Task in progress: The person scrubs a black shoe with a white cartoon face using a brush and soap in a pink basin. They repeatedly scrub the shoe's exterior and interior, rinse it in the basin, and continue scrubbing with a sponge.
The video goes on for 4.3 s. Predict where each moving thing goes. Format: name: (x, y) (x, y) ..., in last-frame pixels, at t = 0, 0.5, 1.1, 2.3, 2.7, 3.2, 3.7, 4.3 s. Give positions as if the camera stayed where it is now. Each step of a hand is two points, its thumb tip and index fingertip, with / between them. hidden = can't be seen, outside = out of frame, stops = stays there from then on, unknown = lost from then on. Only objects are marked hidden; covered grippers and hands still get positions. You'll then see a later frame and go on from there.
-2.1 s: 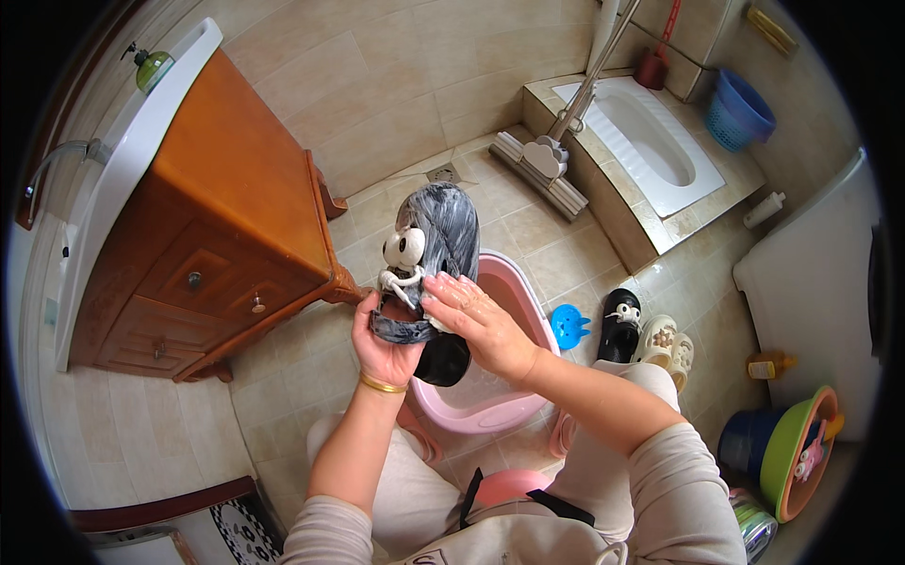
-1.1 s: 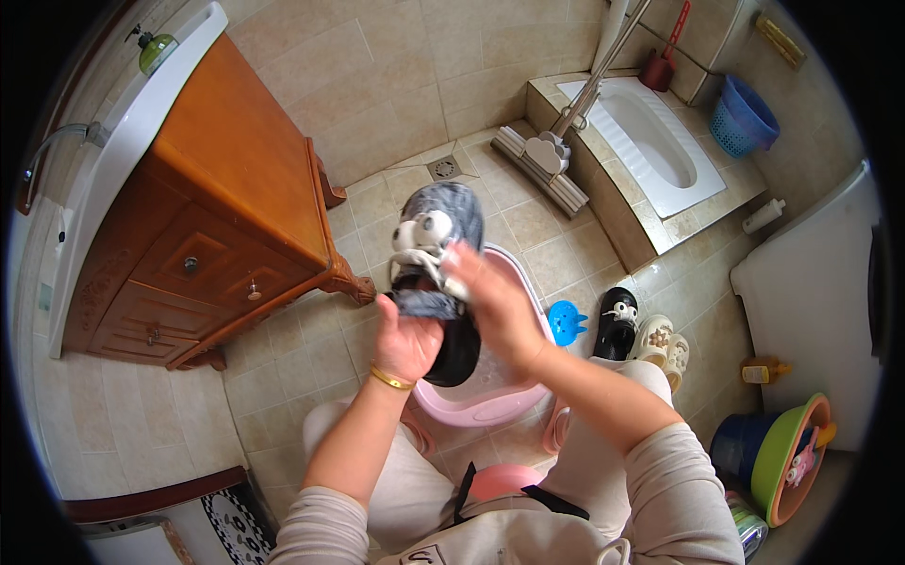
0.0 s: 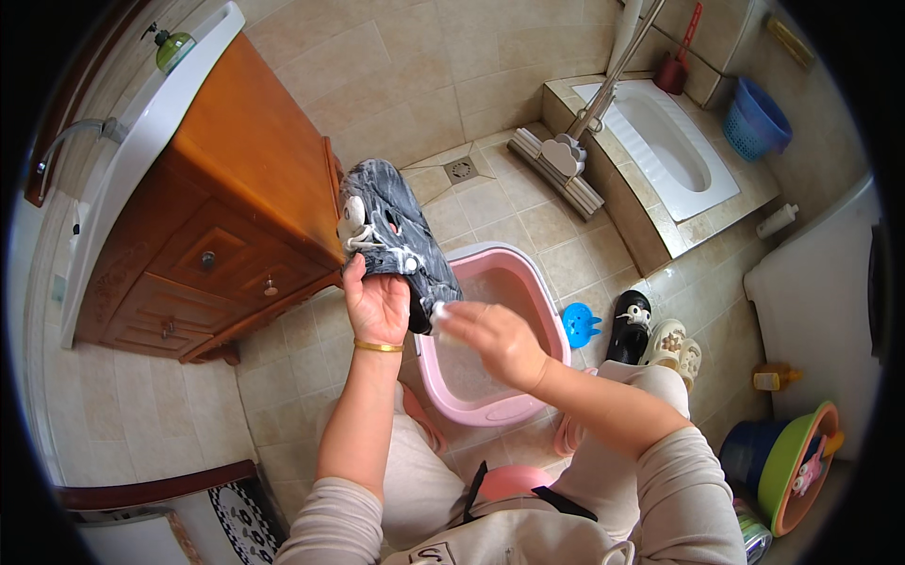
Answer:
black clog with white cartoon face: (396, 243) (421, 249) (467, 240) (436, 257) (443, 242) (424, 242) (458, 280) (457, 271)
white soap in plastic wrapper: (443, 314) (479, 296) (522, 268) (444, 330) (467, 282) (436, 335) (513, 286) (472, 305)
left hand: (354, 256)/(369, 226) (389, 255)/(404, 235) (395, 268)/(414, 264) (418, 267)/(452, 254) (429, 271)/(463, 265) (410, 263)/(441, 252) (422, 287)/(463, 271) (412, 292)/(457, 280)
right hand: (472, 331)/(449, 312) (453, 319)/(488, 261) (502, 274)/(497, 257) (464, 330)/(440, 309) (474, 289)/(473, 276) (459, 345)/(434, 330) (511, 264)/(528, 257) (477, 333)/(467, 307)

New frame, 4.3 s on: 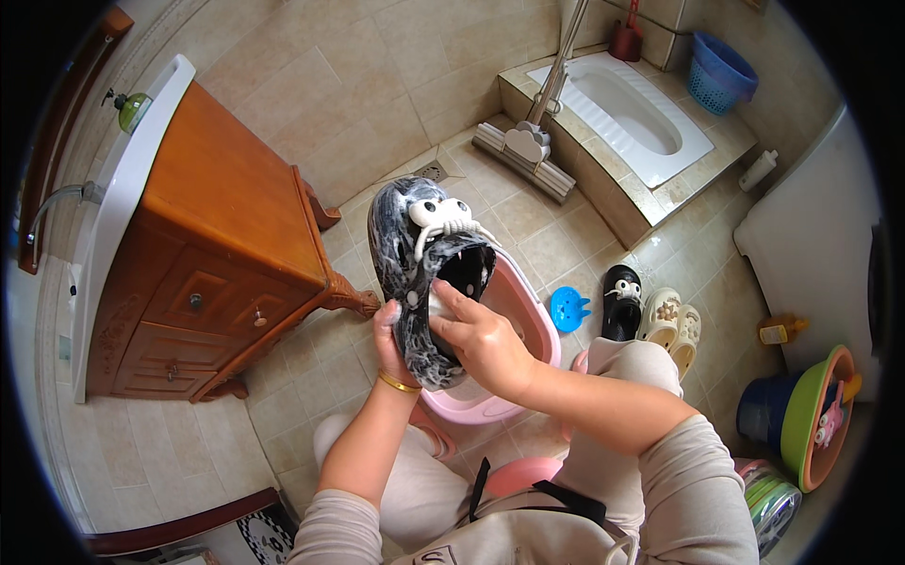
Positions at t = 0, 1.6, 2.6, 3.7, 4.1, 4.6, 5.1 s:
black clog with white cartoon face: (424, 275) (466, 284) (429, 287) (411, 266) (409, 262) (437, 250) (396, 257)
white soap in plastic wrapper: (440, 307) hidden hidden (439, 276) (478, 291) (491, 278) (449, 293)
left hand: (384, 302)/(427, 284) (431, 317)/(465, 293) (411, 298)/(439, 283) (377, 297)/(418, 268) (367, 292)/(410, 263) (407, 289)/(405, 251) (401, 274)/(424, 265)
right hand: (450, 333)/(435, 309) (466, 309)/(453, 285) (460, 300)/(461, 296) (456, 313)/(448, 306) (482, 268)/(473, 276) (467, 293)/(461, 270) (448, 293)/(441, 247)

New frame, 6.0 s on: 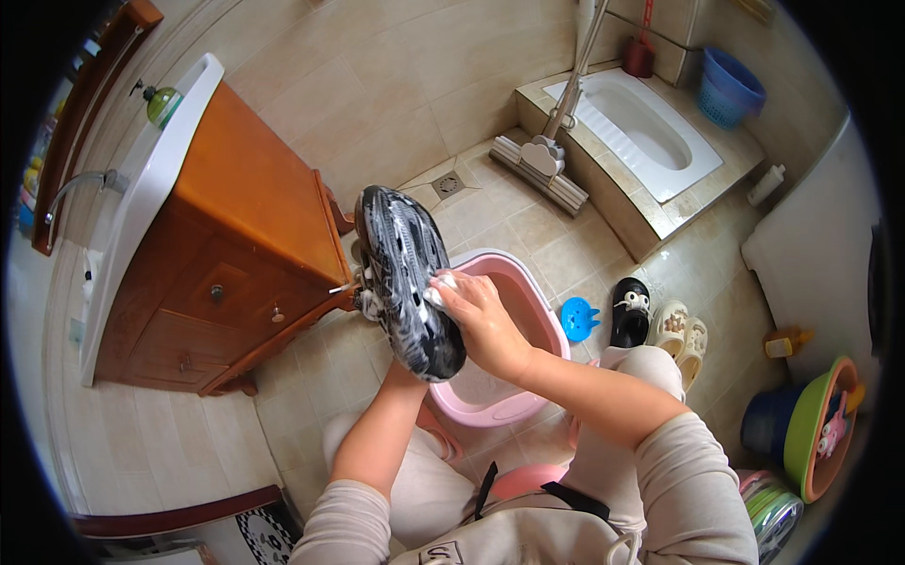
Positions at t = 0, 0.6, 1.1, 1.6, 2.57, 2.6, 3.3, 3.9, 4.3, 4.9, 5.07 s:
black clog with white cartoon face: (407, 282) (407, 289) (407, 303) (406, 286) (427, 289) (437, 289) (441, 288) (454, 295) (459, 304) (470, 315) (463, 297)
white soap in plastic wrapper: (440, 288) (549, 273) (574, 321) stops
left hand: (412, 289)/(443, 274) (409, 299)/(424, 293) (410, 311)/(431, 309) (420, 294)/(436, 283) (428, 289)/(442, 253) (434, 283)/(449, 248) (423, 311)/(435, 271) (444, 291)/(473, 274) (462, 291)/(487, 276) (466, 305)/(496, 309) (454, 285)/(485, 286)
right hand: (456, 318)/(429, 290) (552, 269)/(545, 260) (586, 318)/(586, 305) (518, 264)/(510, 247) (439, 307)/(434, 254) (443, 293)/(442, 240) (436, 327)/(434, 274) (457, 269)/(479, 218) (471, 264)/(489, 216) (501, 229)/(497, 213) (462, 308)/(450, 281)

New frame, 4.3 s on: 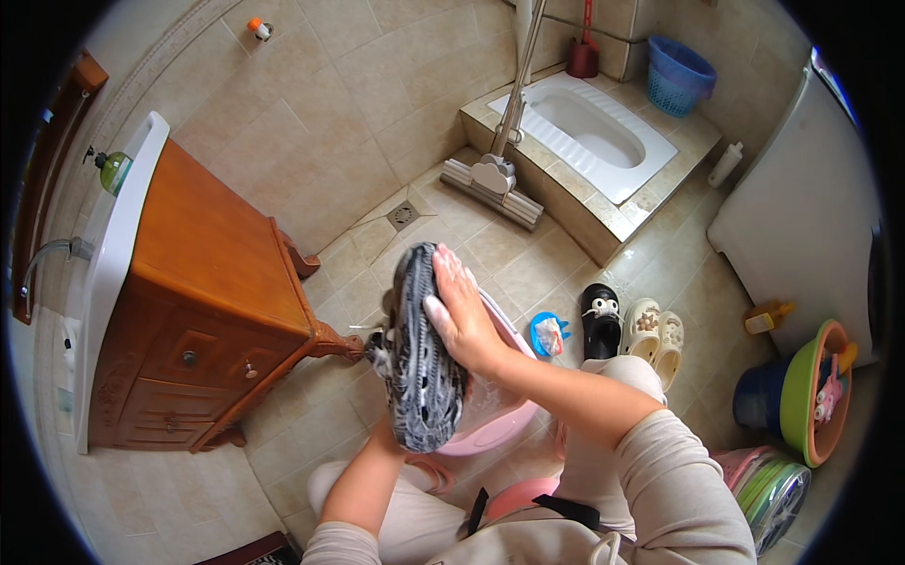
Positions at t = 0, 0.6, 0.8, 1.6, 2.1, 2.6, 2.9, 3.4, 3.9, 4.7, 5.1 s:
black clog with white cartoon face: (421, 347) (435, 354) (426, 337) (422, 326) (434, 326) (440, 309) (450, 330) (453, 339) (443, 336) (435, 318) (436, 313)
left hand: (422, 336)/(445, 315) (429, 345)/(461, 344) (415, 328)/(446, 323) (415, 348)/(437, 327) (418, 348)/(429, 335) (410, 349)/(399, 313) (417, 360)/(426, 320) (419, 357)/(412, 326) (409, 355)/(405, 324) (400, 353)/(385, 319) (406, 346)/(388, 320)
right hand: (426, 309)/(438, 258) (451, 270)/(446, 253) (422, 355)/(407, 330) (458, 297)/(448, 292) (442, 350)/(413, 325) (481, 293)/(489, 255) (459, 285)/(465, 260) (435, 341)/(419, 315) (427, 344)/(415, 316) (431, 380)/(401, 350) (432, 343)/(417, 319)

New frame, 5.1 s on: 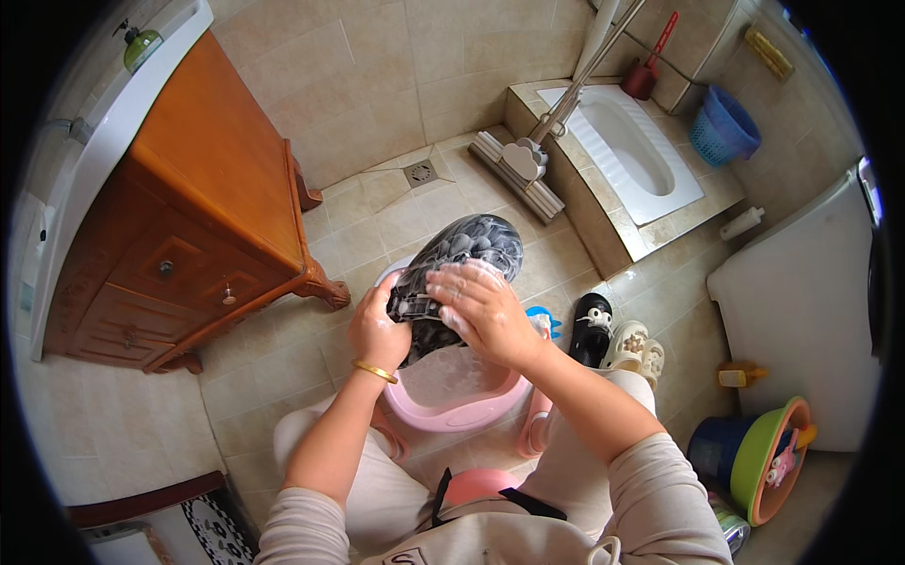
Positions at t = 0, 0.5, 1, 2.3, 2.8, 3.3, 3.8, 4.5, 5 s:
black clog with white cartoon face: (450, 280) (443, 285) (456, 297) (404, 254) (394, 261) (374, 254) (400, 274) (424, 287) (421, 294)
left hand: (408, 307)/(397, 275) (411, 313)/(399, 282) (428, 319)/(425, 302) (423, 300)/(392, 271) (372, 273)/(403, 248) (385, 277)/(380, 258) (366, 286)/(409, 261) (406, 315)/(433, 285) (403, 315)/(425, 292)
right hand: (447, 310)/(438, 281) (473, 291)/(456, 250) (502, 231)/(491, 203) (447, 313)/(467, 277) (441, 286)/(427, 290) (403, 306)/(408, 261) (444, 294)/(451, 248) (467, 285)/(487, 244) (434, 331)/(408, 305)

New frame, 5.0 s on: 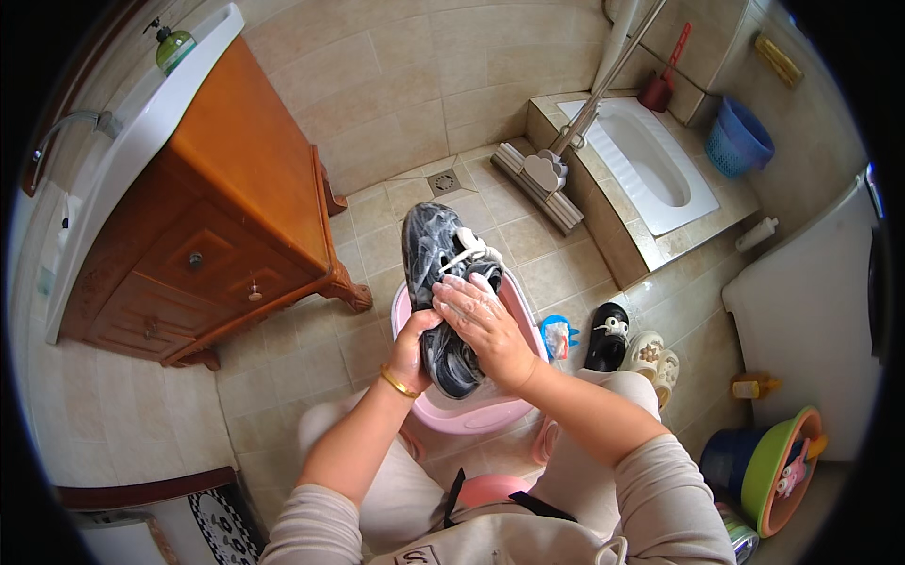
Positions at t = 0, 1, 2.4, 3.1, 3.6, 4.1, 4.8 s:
black clog with white cartoon face: (447, 294) (460, 298) (414, 277) (424, 278) (434, 301) (432, 308) (439, 302)
left hand: (430, 313)/(451, 293) (418, 315)/(446, 287) (401, 282)/(424, 274) (403, 280)/(434, 270) (471, 331)/(473, 317) (475, 347)/(475, 332) (474, 347)/(476, 327)
right hand: (459, 329)/(436, 303) (503, 288)/(511, 265) (443, 343)/(426, 304) (454, 340)/(433, 307) (481, 267)/(478, 232) (470, 281)/(470, 253) (484, 273)/(478, 255)

